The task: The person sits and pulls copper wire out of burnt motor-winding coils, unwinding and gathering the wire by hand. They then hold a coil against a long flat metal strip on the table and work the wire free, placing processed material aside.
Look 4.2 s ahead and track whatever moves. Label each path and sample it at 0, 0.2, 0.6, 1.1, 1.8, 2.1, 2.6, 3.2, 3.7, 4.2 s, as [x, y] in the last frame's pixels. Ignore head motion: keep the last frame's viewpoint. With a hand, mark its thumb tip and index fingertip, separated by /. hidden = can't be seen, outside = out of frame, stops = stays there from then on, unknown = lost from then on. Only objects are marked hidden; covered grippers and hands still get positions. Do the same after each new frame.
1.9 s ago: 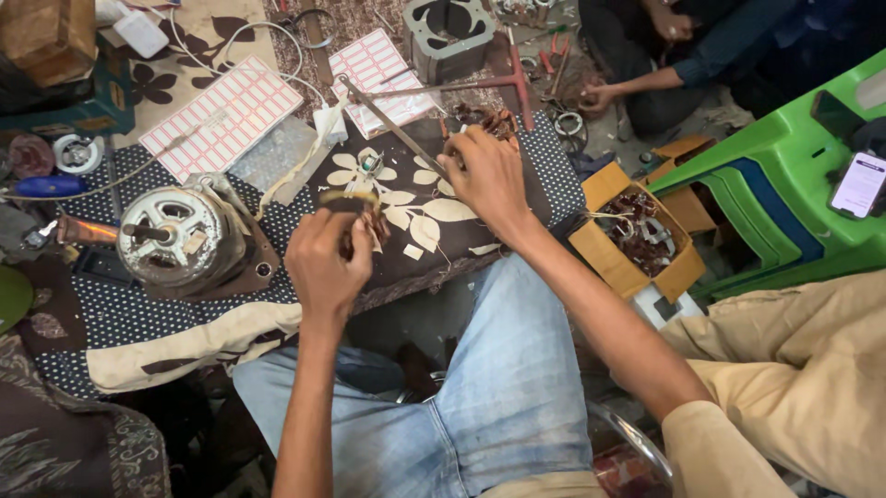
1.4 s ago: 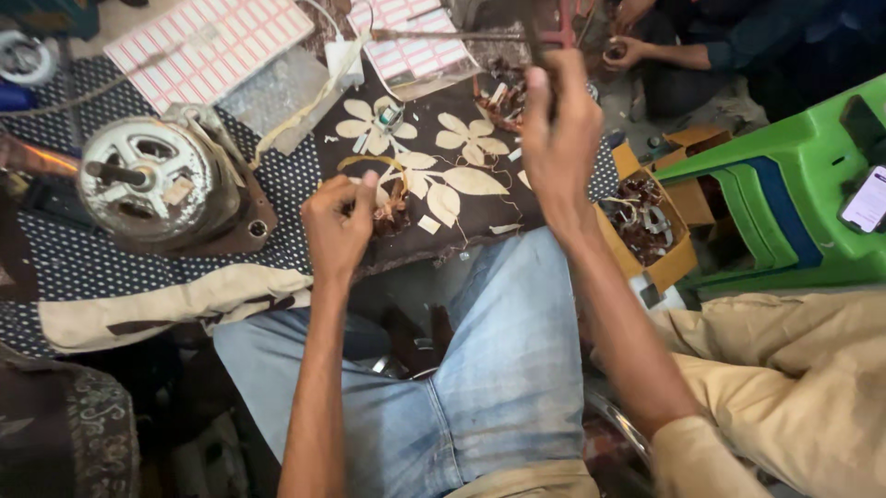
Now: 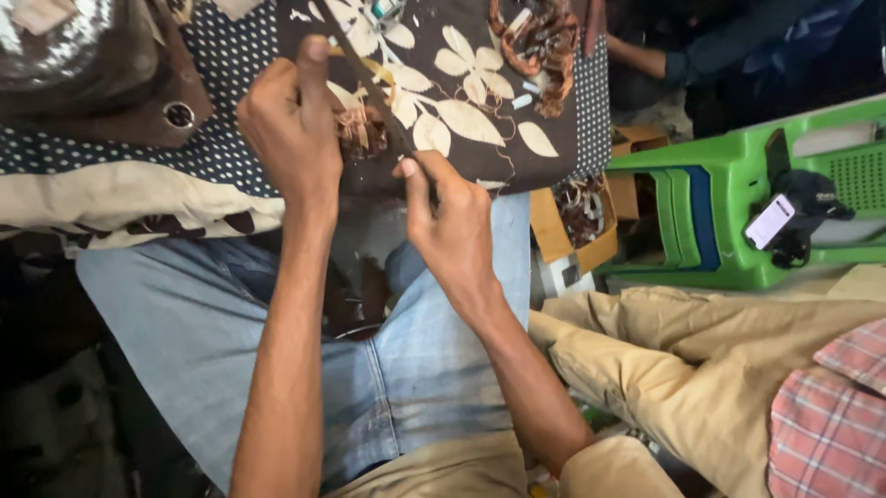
long flat metal hacksaw blade: [363, 75] [350, 55] [344, 53] [350, 33] [299, 54] [300, 63] [301, 51] [321, 96] [306, 65] [308, 72]
copper wire coil bundle with yellow strip: [353, 130] [351, 131] [342, 123] [346, 121] [340, 122] [338, 119] [342, 125] [345, 130] stops
left hand: [316, 36]/[319, 99] [313, 80]/[292, 88] [386, 137]/[289, 90] [365, 149]/[310, 92] [367, 138]/[302, 95] [365, 136]/[300, 90] [365, 142]/[303, 93] [366, 147]/[308, 108] stops
right hand: [408, 163]/[405, 169] [397, 136]/[392, 130] [399, 130]/[396, 124] [409, 130]/[398, 141] [387, 146]/[397, 160] [390, 153]/[400, 168] [376, 132]/[385, 147] [399, 173]/[409, 188] [374, 137]/[386, 152] [373, 142]/[386, 160]

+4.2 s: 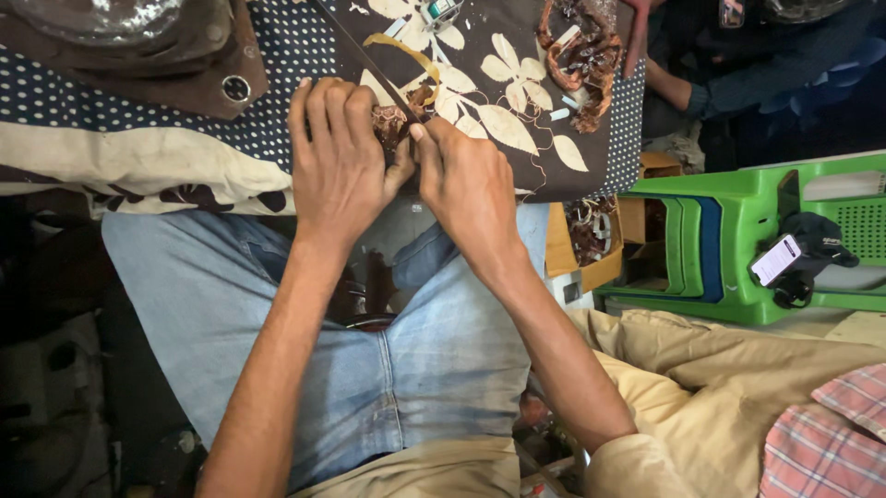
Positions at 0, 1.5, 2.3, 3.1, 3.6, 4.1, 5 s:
long flat metal hacksaw blade: [363, 54] [376, 61] [390, 80] [393, 84] [391, 79] [384, 61] [406, 98]
left hand: [409, 135]/[361, 94] [412, 140]/[369, 110] [408, 140]/[372, 116] [408, 134]/[376, 110] [410, 137]/[375, 112] [415, 132]/[375, 109] [413, 134]/[377, 102]
right hand: [417, 130]/[425, 150] [424, 138]/[431, 150] [432, 145]/[444, 157] [436, 152]/[449, 161] [442, 153]/[455, 173] [427, 131]/[437, 142] [449, 168]/[465, 183]

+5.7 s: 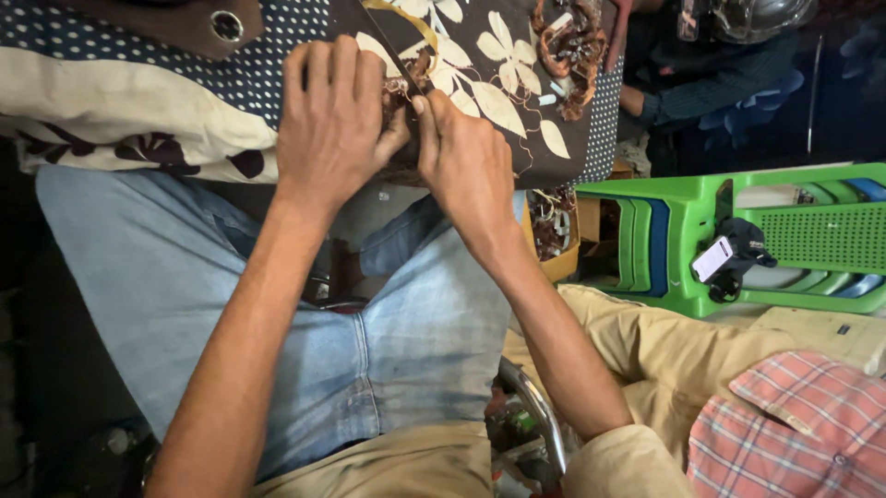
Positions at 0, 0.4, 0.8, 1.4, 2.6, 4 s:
long flat metal hacksaw blade: [382, 37] [399, 44] [370, 29] [374, 24] [370, 30] [375, 40]
right hand: [418, 105]/[432, 118] [437, 118]/[447, 131] [416, 100]/[430, 114] [416, 96]/[429, 112] [414, 103]/[427, 115] [421, 111]/[431, 122]

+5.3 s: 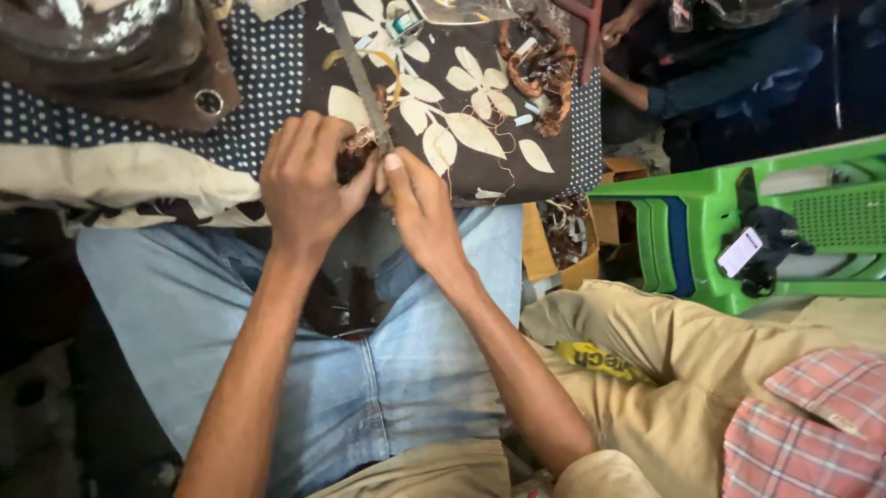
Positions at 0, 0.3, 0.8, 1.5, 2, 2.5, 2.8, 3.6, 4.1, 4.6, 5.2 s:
long flat metal hacksaw blade: [356, 69] [333, 48] [333, 68] [335, 56] [341, 70] [338, 75] [341, 79] [334, 89] [367, 139] [329, 60] [334, 69]
copper wire coil bundle with yellow strip: [359, 144] [343, 147] [343, 135] stops
left hand: [377, 150]/[351, 138] [354, 164]/[339, 139] [341, 150]/[333, 135] [344, 151]/[339, 128] [345, 149]/[342, 129] [344, 151]/[340, 139] [347, 146]/[341, 133] [342, 151]/[338, 134] [341, 149]/[334, 131] [346, 141]/[337, 126] [342, 154]/[335, 138]
right hand: [393, 154]/[386, 188] [376, 146]/[371, 173] [355, 168]/[360, 186] [355, 151]/[349, 163] [354, 159]/[355, 177] [354, 156]/[356, 177] [355, 160]/[358, 179] [359, 181]/[362, 199] [382, 215]/[378, 231] [350, 149]/[346, 163] [351, 156]/[350, 171]

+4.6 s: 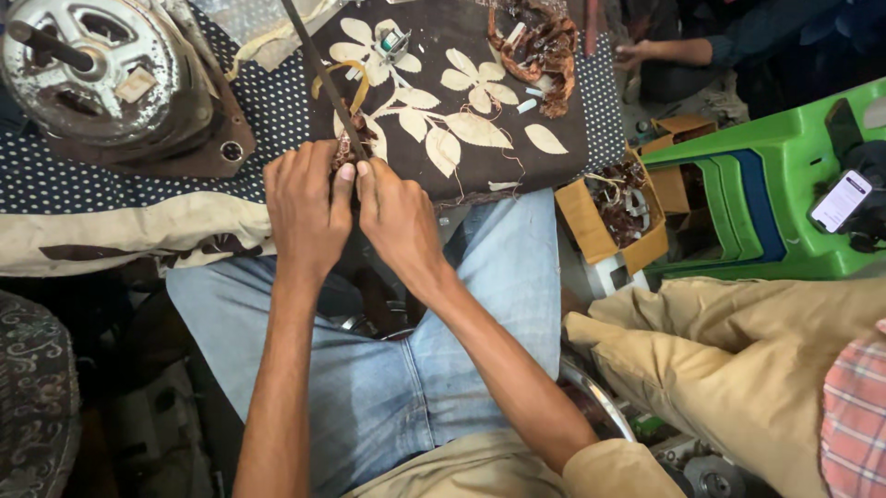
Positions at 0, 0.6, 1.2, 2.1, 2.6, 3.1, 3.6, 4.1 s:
long flat metal hacksaw blade: [327, 83] [336, 90] [339, 81] [375, 117] [318, 76] [336, 83] [336, 91] [373, 125]
right hand: [360, 164]/[362, 177] [363, 169]/[368, 183] [369, 166]/[374, 183] [399, 214]/[403, 232] [353, 167]/[359, 175] [358, 173]/[361, 179] [360, 174]/[364, 182] [400, 230]/[404, 239]

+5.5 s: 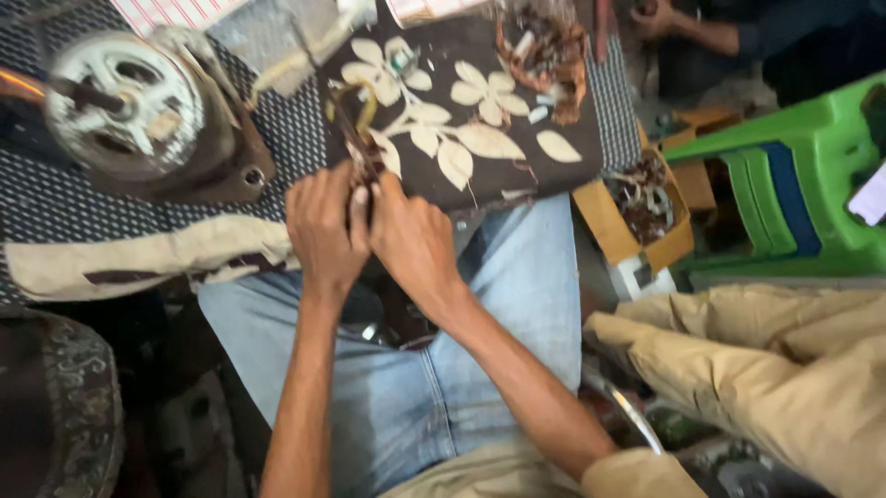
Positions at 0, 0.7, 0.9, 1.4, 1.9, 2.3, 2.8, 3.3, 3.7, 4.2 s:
long flat metal hacksaw blade: [335, 104] [344, 115] [388, 191] [395, 74] [347, 105] [340, 109] [359, 142] [358, 140] [377, 164] [373, 72]
right hand: [375, 192]/[386, 196] [387, 210]/[397, 213] [421, 259]/[426, 262] [381, 155]/[382, 149] [391, 185]/[390, 212] [382, 189]/[383, 214] [393, 210]/[395, 228] [394, 202]/[401, 237] [410, 212]/[419, 249] [376, 152]/[384, 159]

